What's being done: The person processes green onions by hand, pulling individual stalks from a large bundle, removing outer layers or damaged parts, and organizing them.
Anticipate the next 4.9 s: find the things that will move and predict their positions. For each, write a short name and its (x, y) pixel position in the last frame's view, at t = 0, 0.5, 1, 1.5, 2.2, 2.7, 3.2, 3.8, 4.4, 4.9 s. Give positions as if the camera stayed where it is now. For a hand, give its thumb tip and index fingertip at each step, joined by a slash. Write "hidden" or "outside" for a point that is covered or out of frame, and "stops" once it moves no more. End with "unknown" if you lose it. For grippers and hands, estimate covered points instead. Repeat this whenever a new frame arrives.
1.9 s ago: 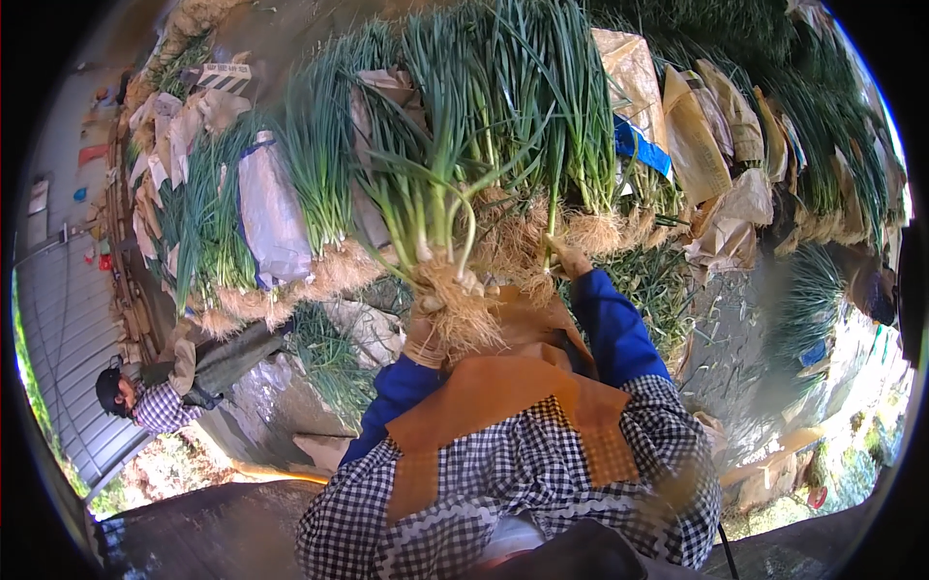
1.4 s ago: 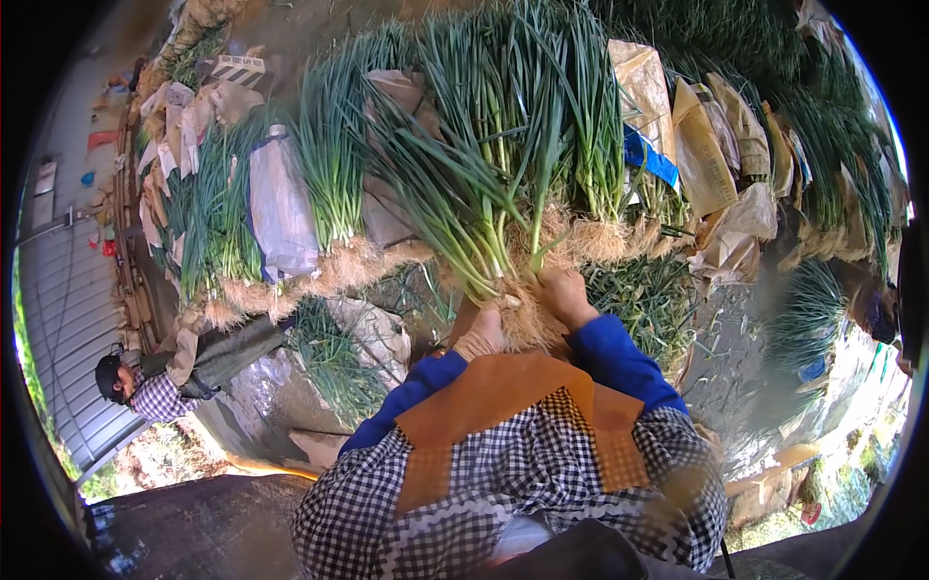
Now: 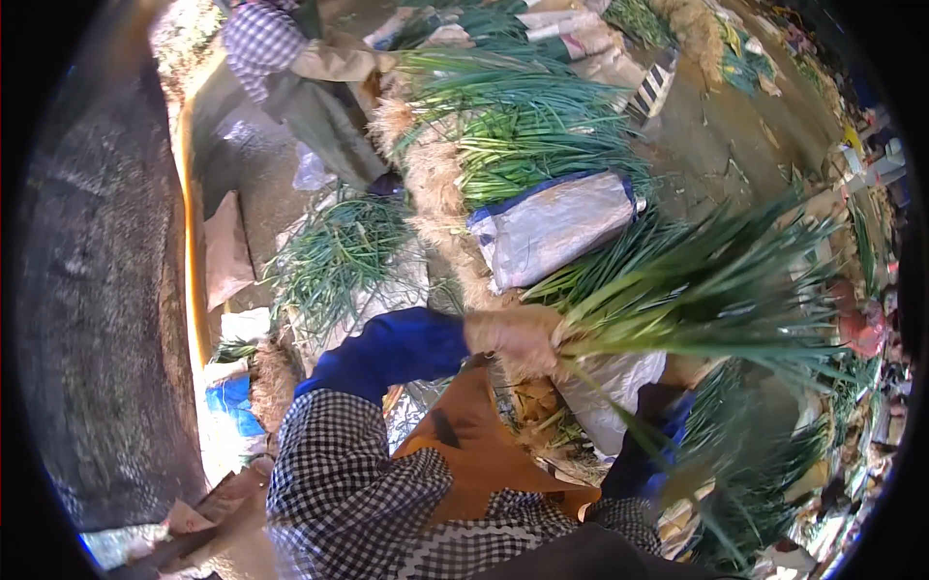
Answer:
bunch of green onions with roots: (660, 302) (583, 274) (583, 274) (583, 274) hidden hidden hidden hidden hidden hidden
left hand: (550, 374)/(566, 366) (512, 290)/(527, 284) (521, 296)/(519, 279) (514, 285)/(506, 268) (528, 403)/(533, 395) (553, 457)/(557, 455) (590, 465)/(589, 458) (582, 486)/(580, 494) (584, 475)/(580, 480) (570, 463)/(568, 469)
right hand: (734, 321)/(723, 290) (674, 310)/(670, 300) (608, 342)/(601, 341) (597, 358)/(593, 357) (615, 426)/(611, 420) (621, 486)/(619, 486) (616, 471)/(613, 473) (612, 472)/(602, 473) (605, 484)/(587, 481) (556, 548)/(553, 553)

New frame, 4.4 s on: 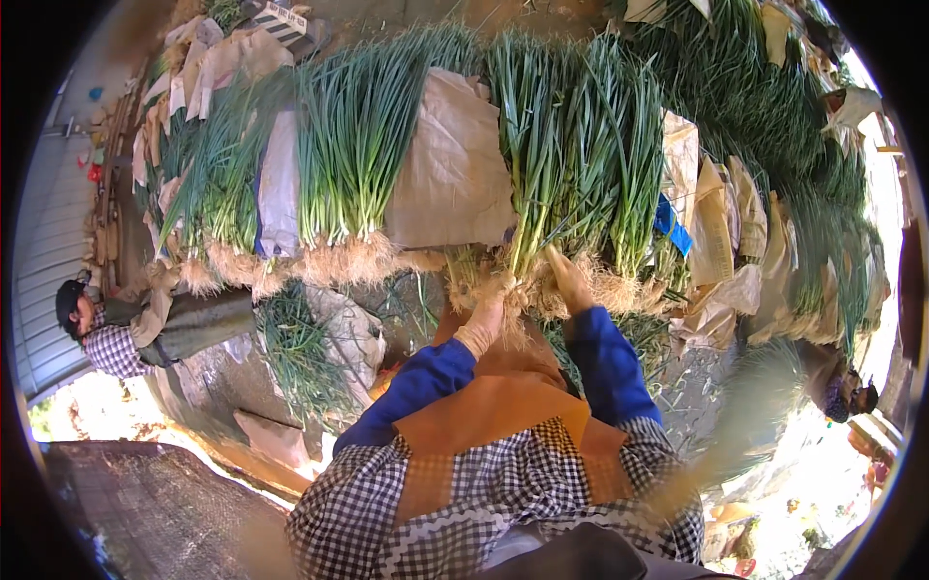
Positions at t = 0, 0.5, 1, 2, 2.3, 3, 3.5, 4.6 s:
bunch of green onions with roots: (531, 210) (533, 222) (546, 210) (538, 218) (542, 216) (519, 213) (519, 225) (521, 228)
left hand: (513, 275)/(523, 280) (503, 277)/(514, 282) (528, 300)/(519, 285) (503, 273)/(518, 288) (505, 278)/(523, 300) (494, 278)/(507, 287) (512, 300)/(515, 295) (508, 298)/(514, 296)
right hand: (559, 255)/(550, 269) (609, 350)/(617, 356) (534, 244)/(549, 248) (605, 357)/(601, 362) (559, 277)/(553, 275) (616, 366)/(625, 376) (532, 253)/(526, 266) (531, 251)/(533, 254)

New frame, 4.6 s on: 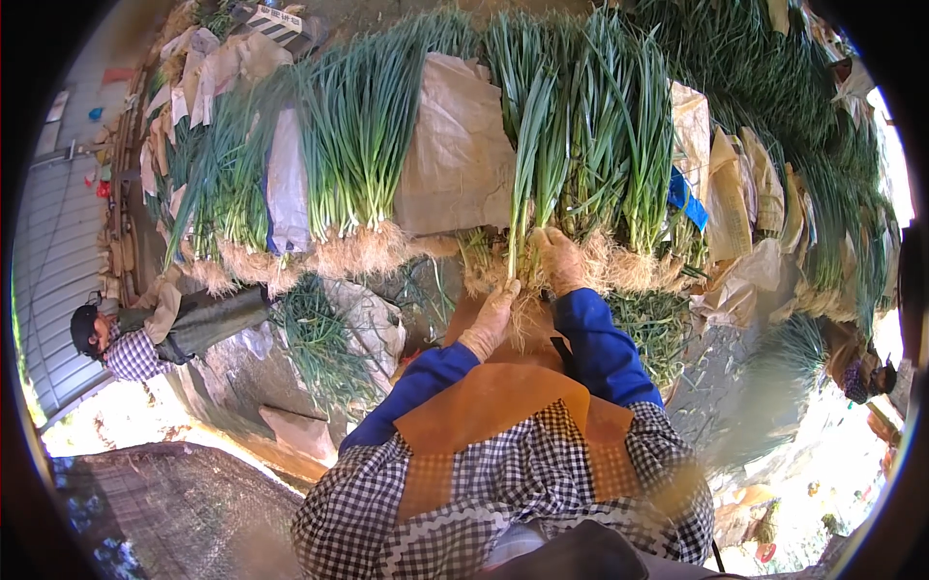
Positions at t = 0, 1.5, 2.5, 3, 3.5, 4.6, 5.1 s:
bunch of green onions with roots: (523, 210) (513, 213) (521, 218) (506, 222) (503, 211) (500, 228) (503, 214)
left hand: (516, 282)/(523, 279) (555, 299)/(559, 294) (543, 291)/(550, 294) (532, 291)/(540, 291) (521, 287)/(524, 284) (514, 297)/(530, 299) (494, 283)/(517, 276)
right hand: (535, 232)/(538, 236) (554, 231)/(561, 243) (553, 282)/(562, 282) (553, 275)/(569, 287) (555, 241)/(559, 240) (556, 242)/(547, 250) (575, 233)/(591, 232)

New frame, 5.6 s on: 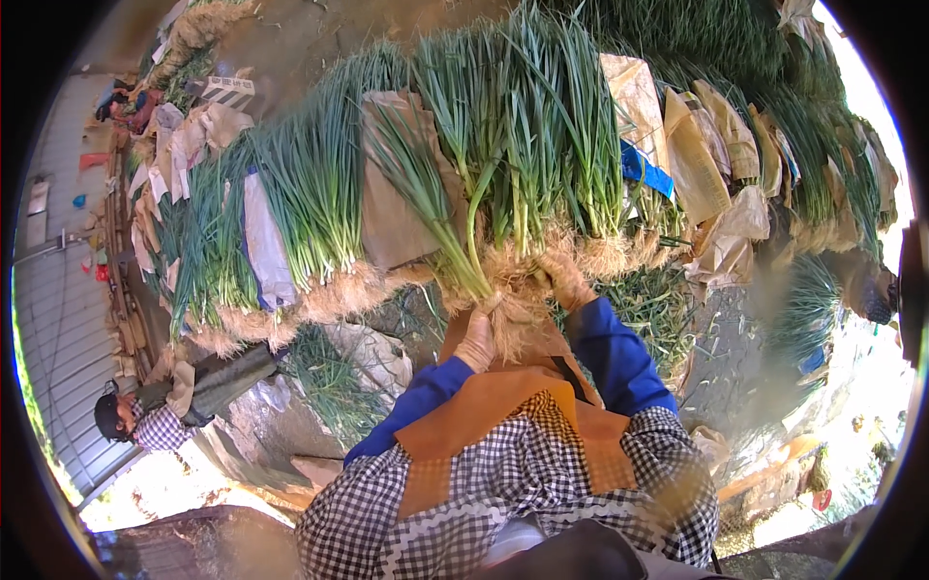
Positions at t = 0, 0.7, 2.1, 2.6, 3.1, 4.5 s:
bunch of green onions with roots: (454, 235) (480, 222) (458, 248) (464, 254) (461, 256) (455, 249)
left hand: (502, 294)/(508, 290) (533, 293)/(542, 289) (511, 310)/(516, 307) (502, 311)/(502, 308) (494, 306)/(500, 302) (475, 304)/(488, 300)
right hand: (540, 256)/(535, 262) (560, 290)/(554, 296) (513, 255)/(529, 252) (605, 366)/(612, 363) (533, 323)/(533, 325) (511, 314)/(513, 315)

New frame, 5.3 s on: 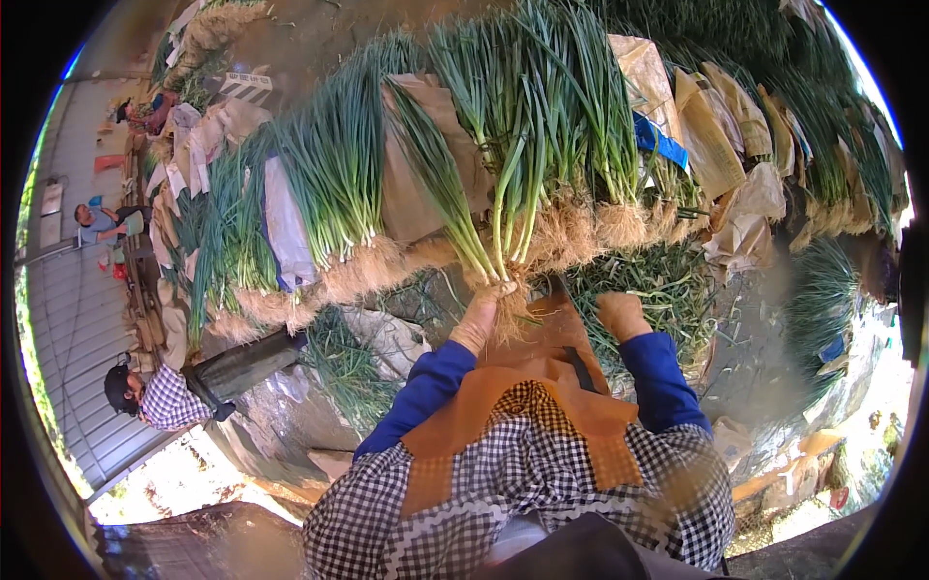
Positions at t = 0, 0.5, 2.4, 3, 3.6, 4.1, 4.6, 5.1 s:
bunch of green onions with roots: (479, 225) (490, 225) (473, 231) (504, 240) (473, 230) (497, 220) (506, 228) (473, 218)
left hand: (509, 286)/(515, 282) (518, 282)/(530, 284) (495, 314)/(508, 293) (534, 295)/(540, 293) (526, 280)/(533, 285) (538, 281)/(548, 281) (514, 282)/(528, 280) (470, 286)/(493, 276)
right hand: (593, 312)/(604, 312) (540, 308)/(540, 306) (587, 191)/(594, 191) (573, 313)/(574, 319) (554, 248)/(549, 254) (561, 281)/(554, 274) (565, 363)/(565, 363) (616, 212)/(627, 199)

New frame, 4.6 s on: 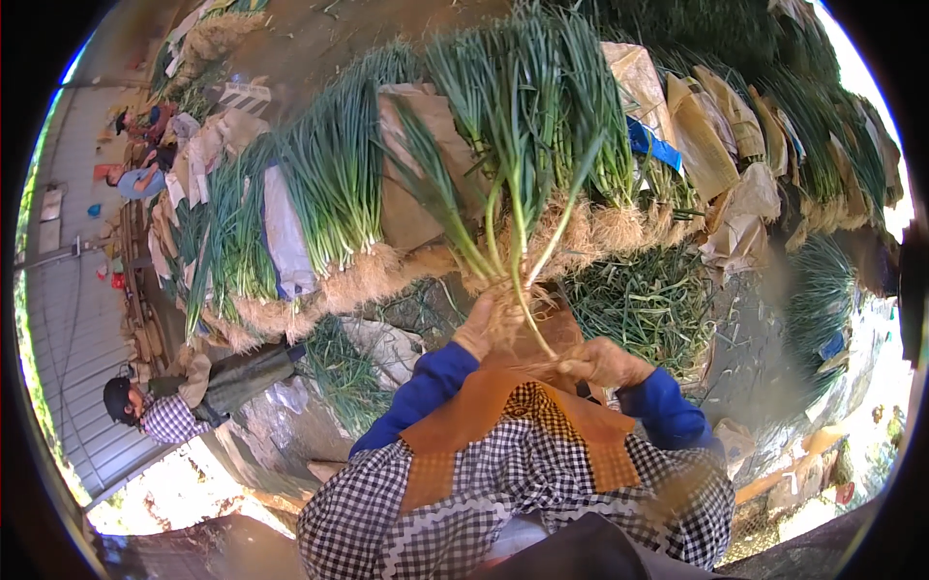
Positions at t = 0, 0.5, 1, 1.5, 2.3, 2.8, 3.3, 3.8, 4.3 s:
bunch of green onions with roots: (501, 232) (470, 219) (480, 248) (476, 229) (608, 172) (599, 237) (757, 305) (789, 10) outside
left hand: (511, 286)/(525, 284) (468, 289)/(490, 279) (504, 316)/(519, 312) (510, 335)/(506, 329) (485, 227)/(476, 194) (531, 215)/(543, 206) (372, 334)/(367, 327) (444, 354)/(439, 353) (458, 367)/(458, 364)
right hand: (564, 363)/(564, 364) (609, 215)/(619, 202) (538, 235)/(532, 245) (469, 296)/(484, 261) (659, 331)/(637, 296) (653, 373)/(625, 327) (723, 409)/(698, 346) (834, 105)/(781, 68) outside/(312, 15)

